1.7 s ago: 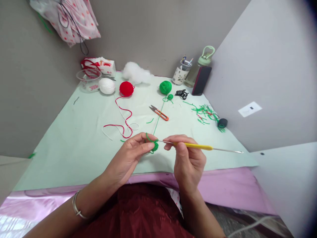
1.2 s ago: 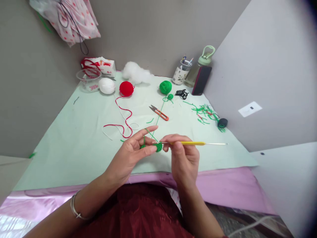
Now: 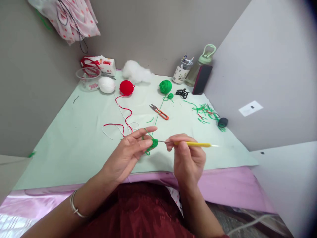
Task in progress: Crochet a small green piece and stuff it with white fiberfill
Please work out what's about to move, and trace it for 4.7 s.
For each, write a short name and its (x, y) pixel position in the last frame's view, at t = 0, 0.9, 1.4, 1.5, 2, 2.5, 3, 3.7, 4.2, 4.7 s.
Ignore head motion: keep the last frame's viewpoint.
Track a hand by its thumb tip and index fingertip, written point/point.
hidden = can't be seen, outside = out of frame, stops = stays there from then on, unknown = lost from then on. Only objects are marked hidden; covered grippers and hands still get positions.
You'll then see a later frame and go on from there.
yellow-handled crochet hook: (193, 143) (188, 142) (190, 138) (190, 137) (168, 174) (187, 141) (169, 165) (171, 154) (183, 123) (155, 112)
small green crochet piece: (154, 143) (158, 145) (158, 146) (157, 146) (156, 143) (156, 145) (152, 143) (150, 139) (149, 137) (138, 119)
loose green yarn strand: (147, 147) (144, 145) (139, 145) (139, 144) (142, 144) (140, 143) (138, 142) (141, 136) (138, 134) (133, 123)
left hand: (156, 141)/(157, 130) (161, 146)/(162, 133) (158, 146)/(159, 132) (157, 145)/(158, 132) (158, 143)/(158, 129) (157, 143)/(156, 128) (155, 142)/(151, 124) (157, 136)/(152, 120) (154, 136)/(154, 127) (143, 111)/(139, 116)
right hand: (178, 142)/(168, 141) (172, 139)/(166, 140) (180, 136)/(172, 140) (180, 137)/(172, 141) (161, 153)/(153, 147) (172, 138)/(165, 138) (158, 151)/(150, 144) (155, 142)/(149, 138) (173, 122)/(167, 128) (139, 110)/(138, 112)

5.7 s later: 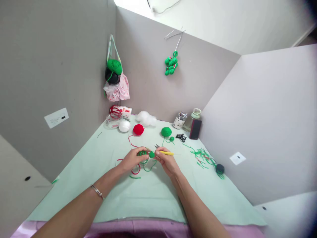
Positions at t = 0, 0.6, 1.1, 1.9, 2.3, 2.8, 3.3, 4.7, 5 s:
yellow-handled crochet hook: (166, 153) (165, 154) (180, 147) (180, 146) (190, 145) (166, 155) (197, 147) (163, 154) (166, 153)
small green crochet piece: (152, 155) (154, 158) (175, 152) (178, 157) (187, 155) (189, 156) (191, 158) hidden hidden
loose green yarn strand: (143, 155) (143, 159) (155, 158) (143, 145) (139, 142) (137, 145) (141, 153) (150, 155) (149, 153)
left hand: (151, 157)/(151, 154) (151, 159)/(149, 156) (144, 152)/(142, 152) (131, 135)/(132, 135) (118, 128)/(120, 128) (126, 132)/(125, 130) (142, 148)/(143, 152) (152, 157)/(149, 157) (150, 152)/(146, 153)
right hand: (155, 152)/(157, 152) (154, 155)/(156, 154) (174, 143)/(173, 145) (175, 143)/(174, 147) (185, 140)/(182, 145) (155, 163)/(155, 167) (190, 142)/(186, 147) (153, 157)/(153, 161) (154, 154)/(154, 158)

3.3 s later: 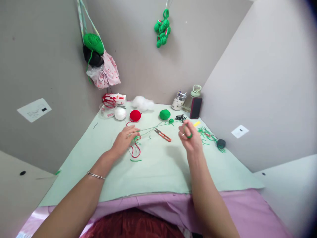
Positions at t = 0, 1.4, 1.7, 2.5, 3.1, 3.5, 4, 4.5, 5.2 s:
yellow-handled crochet hook: (196, 124) (161, 136) (164, 134) (170, 132) (165, 134) (162, 135) (163, 136) (168, 133) (169, 132)
loose green yarn strand: (137, 138) (147, 139) (146, 136) (150, 134) (147, 136) (147, 138) (148, 140) (149, 138) (153, 140)
left hand: (139, 133)/(140, 137) (149, 140)/(147, 140) (146, 136)/(144, 137) (129, 124)/(126, 128) (147, 137)/(144, 138) (149, 139)/(145, 141) (148, 138)/(144, 140) (145, 132)/(143, 134) (148, 138)/(146, 135)
right hand: (188, 120)/(184, 126) (150, 140)/(151, 144) (151, 137)/(152, 141) (156, 134)/(159, 138) (151, 138)/(153, 140) (150, 138)/(151, 140) (149, 138)/(151, 139) (153, 134)/(157, 139) (155, 134)/(158, 138)

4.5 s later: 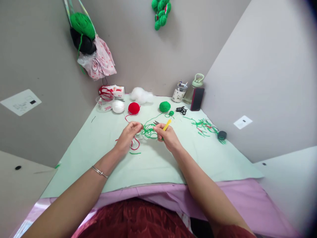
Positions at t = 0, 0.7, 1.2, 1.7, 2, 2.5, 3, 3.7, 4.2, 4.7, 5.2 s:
yellow-handled crochet hook: (167, 125) (168, 124) (168, 125) (178, 123) (185, 123) (213, 127) (193, 125) (190, 160) (185, 161) (181, 158) (185, 147)
small green crochet piece: hidden hidden hidden (170, 133) (177, 131) (201, 128) (181, 132) (168, 156) (163, 158) (160, 158) (158, 155)
loose green yarn strand: (148, 131) (152, 132) (149, 131) (147, 126) (136, 127) (118, 117) (117, 126) stops
left hand: (143, 125)/(142, 127) (147, 130)/(144, 128) (145, 129)/(142, 131) (123, 120)/(122, 121) (107, 115)/(103, 118) (78, 113)/(85, 119) (115, 115)/(113, 110) (160, 150)/(169, 146) (166, 159)/(166, 143) (162, 159)/(162, 143) (158, 154)/(159, 143)
right hand: (151, 127)/(156, 131) (153, 126)/(157, 131) (153, 125)/(158, 130) (165, 119)/(169, 123) (174, 113)/(175, 119) (210, 111)/(205, 118) (182, 118)/(179, 119) (172, 153)/(173, 153) (165, 156)/(165, 156) (164, 156)/(161, 153) (175, 146)/(168, 151)

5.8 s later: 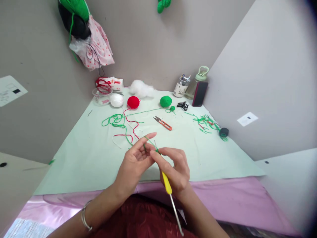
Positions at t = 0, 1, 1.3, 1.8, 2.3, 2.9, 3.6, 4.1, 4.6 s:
yellow-handled crochet hook: (166, 180) (180, 151) (184, 146) (187, 166) (189, 165) (190, 150) (180, 149) (189, 148) (192, 150)
loose green yarn strand: (114, 120) (114, 120) (114, 120) (114, 120) (114, 120) (116, 122) (116, 123) (116, 123) (118, 126)
left hand: (161, 153)/(156, 135) (159, 150)/(160, 138) (159, 151)/(160, 138) (156, 151)/(157, 141) (155, 152)/(156, 141) (158, 150)/(159, 136) (159, 151)/(160, 138) (156, 151)/(157, 137) (156, 148)/(157, 137)
right hand: (159, 159)/(150, 156) (166, 147)/(159, 147) (172, 144)/(166, 146) (167, 159)/(158, 157) (168, 158)/(161, 157) (175, 148)/(168, 150) (167, 147)/(162, 148) (173, 148)/(165, 150) (174, 148)/(166, 149)

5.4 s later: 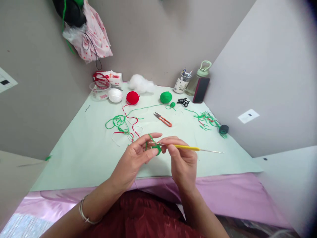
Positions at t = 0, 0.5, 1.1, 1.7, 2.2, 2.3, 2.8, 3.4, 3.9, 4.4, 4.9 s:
yellow-handled crochet hook: (185, 147) (188, 156) (186, 147) (183, 145) (190, 146) (188, 157) (187, 148) (183, 147) (188, 140) (188, 165) (187, 149)
loose green yarn strand: (117, 122) (117, 123) (119, 124) (121, 126) (121, 127) (121, 127) (122, 129) (123, 130) (124, 130) (124, 130) (127, 133)
right hand: (169, 144)/(162, 144) (168, 151)/(160, 150) (171, 144)/(163, 146) (169, 143)/(162, 144) (173, 146)/(165, 146) (169, 152)/(161, 150) (173, 145)/(165, 147) (170, 144)/(164, 145) (179, 139)/(170, 144) (166, 155)/(158, 151) (170, 145)/(163, 145)

